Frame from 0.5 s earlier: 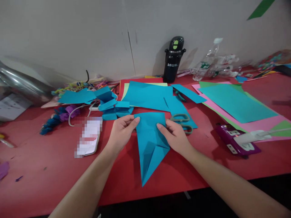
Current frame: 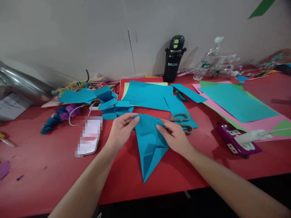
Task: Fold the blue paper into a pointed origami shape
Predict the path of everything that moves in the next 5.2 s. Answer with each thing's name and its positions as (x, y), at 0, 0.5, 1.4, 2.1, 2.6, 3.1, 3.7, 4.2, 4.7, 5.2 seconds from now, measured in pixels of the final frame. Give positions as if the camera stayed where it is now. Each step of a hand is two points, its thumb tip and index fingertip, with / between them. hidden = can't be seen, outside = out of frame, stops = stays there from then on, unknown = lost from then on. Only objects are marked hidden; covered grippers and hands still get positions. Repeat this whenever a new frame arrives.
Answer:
folded blue origami paper: (151, 141) (160, 155) (154, 133) (154, 134) (154, 134) (153, 135) (152, 137) (152, 138) (152, 136) (153, 135)
left hand: (140, 118)/(141, 116) (147, 134)/(142, 138) (149, 135)/(151, 127) (151, 133)/(152, 127) (151, 134)/(150, 129) (151, 135)/(152, 130) (148, 126)/(146, 131) (145, 122)/(142, 131) (150, 129)/(148, 132) (154, 135)/(152, 132)
right hand: (157, 127)/(152, 126) (162, 132)/(149, 135) (158, 133)/(155, 127) (157, 131)/(154, 128) (156, 131)/(154, 129) (155, 135)/(154, 130) (155, 140)/(152, 130) (155, 140)/(152, 131) (155, 138)/(152, 129) (155, 132)/(155, 131)

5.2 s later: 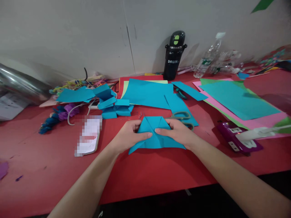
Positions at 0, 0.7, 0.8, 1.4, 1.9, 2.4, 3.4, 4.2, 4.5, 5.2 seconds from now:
folded blue origami paper: (154, 134) (153, 135) (153, 136) (156, 129) (157, 127) (155, 149) (151, 147) (150, 148) (149, 148) (157, 153)
left hand: (154, 134)/(153, 131) (154, 136)/(152, 132) (153, 137)/(152, 132) (143, 125)/(141, 131) (144, 128)/(143, 124) (147, 126)/(146, 131) (140, 116)/(141, 120) (141, 116)/(142, 121) (143, 116)/(143, 121) (146, 119)/(148, 123)
right hand: (156, 131)/(155, 129) (155, 136)/(154, 130) (155, 136)/(154, 130) (157, 127)/(158, 124) (158, 124)/(159, 115) (157, 128)/(156, 116) (160, 136)/(145, 128) (159, 137)/(145, 131) (158, 138)/(144, 131) (152, 130)/(153, 128)

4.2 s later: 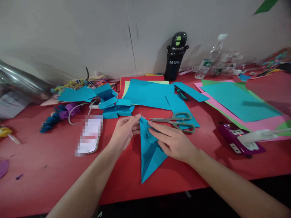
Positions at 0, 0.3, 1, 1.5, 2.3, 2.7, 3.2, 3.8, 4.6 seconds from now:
folded blue origami paper: (151, 148) (150, 149) (158, 154) (164, 154) (167, 164) (161, 157) (161, 154) (165, 152) (156, 128)
left hand: (142, 116)/(143, 122) (144, 117)/(145, 121) (148, 119)/(149, 124) (145, 129)/(144, 133) (148, 136)/(145, 141) (140, 133)/(138, 138) (138, 132)/(135, 137) (154, 143)/(145, 149) (147, 126)/(142, 133)
right hand: (160, 138)/(146, 131) (159, 138)/(146, 131) (153, 131)/(154, 129) (154, 134)/(155, 133) (155, 138)/(161, 144) (159, 133)/(174, 138) (162, 130)/(171, 136) (158, 129)/(159, 133) (162, 129)/(166, 128)

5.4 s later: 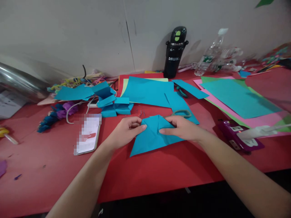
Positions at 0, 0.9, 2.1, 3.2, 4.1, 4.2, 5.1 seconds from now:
folded blue origami paper: (153, 135) (152, 132) (151, 126) (154, 125) (163, 147) (162, 139) (148, 114)
left hand: (148, 126)/(144, 130) (145, 132)/(142, 131) (138, 117)/(135, 122) (140, 121)/(139, 119) (155, 135)/(150, 144) (154, 136)/(151, 140) (148, 128)/(148, 128)
right hand: (160, 134)/(162, 132) (161, 133)/(158, 129) (160, 127)/(159, 126) (171, 115)/(170, 114) (167, 121)/(156, 111) (168, 117)/(161, 101) (161, 130)/(152, 132)

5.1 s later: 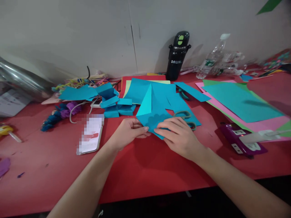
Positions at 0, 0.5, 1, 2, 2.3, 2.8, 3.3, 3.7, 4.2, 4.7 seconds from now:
folded blue origami paper: (151, 115) (153, 113) (153, 112) (154, 108) (154, 109) (153, 108) (152, 106) (146, 103) (162, 125) (164, 150)
left hand: (151, 129)/(150, 129) (153, 131)/(153, 129) (153, 129)/(151, 130) (161, 129)/(160, 126) (161, 129)/(159, 125) (159, 128)/(157, 125) (156, 127)/(154, 126) (152, 123)/(150, 121) (151, 130)/(153, 122) (159, 129)/(157, 125)
right hand: (164, 132)/(155, 134) (157, 134)/(155, 134) (158, 126)/(167, 115) (163, 121)/(164, 117) (162, 122)/(165, 119) (178, 109)/(176, 116) (176, 111)/(175, 107) (183, 108)/(176, 110) (180, 108)/(175, 108) (161, 136)/(159, 111)

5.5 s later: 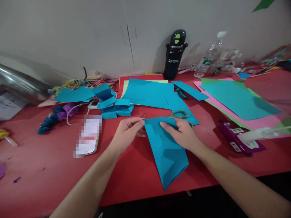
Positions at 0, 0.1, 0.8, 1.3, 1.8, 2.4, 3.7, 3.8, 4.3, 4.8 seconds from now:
folded blue origami paper: (166, 149) (166, 148) (158, 148) (152, 143) (150, 143) (151, 151) (156, 146) (157, 148) (156, 148) (165, 147)
left hand: (147, 120)/(150, 123) (146, 120)/(150, 123) (141, 117)/(143, 120) (139, 116)/(138, 120) (137, 116)/(137, 118) (139, 118)/(141, 119) (145, 120)/(143, 115) (144, 119)/(143, 116) (142, 116)/(142, 120) (140, 117)/(141, 113)
right hand: (162, 123)/(160, 128) (162, 123)/(159, 124) (164, 130)/(152, 122) (163, 128)/(158, 129) (167, 130)/(160, 126) (164, 133)/(155, 130) (161, 126)/(156, 127) (161, 125)/(156, 127) (160, 127)/(156, 129) (163, 123)/(160, 125)

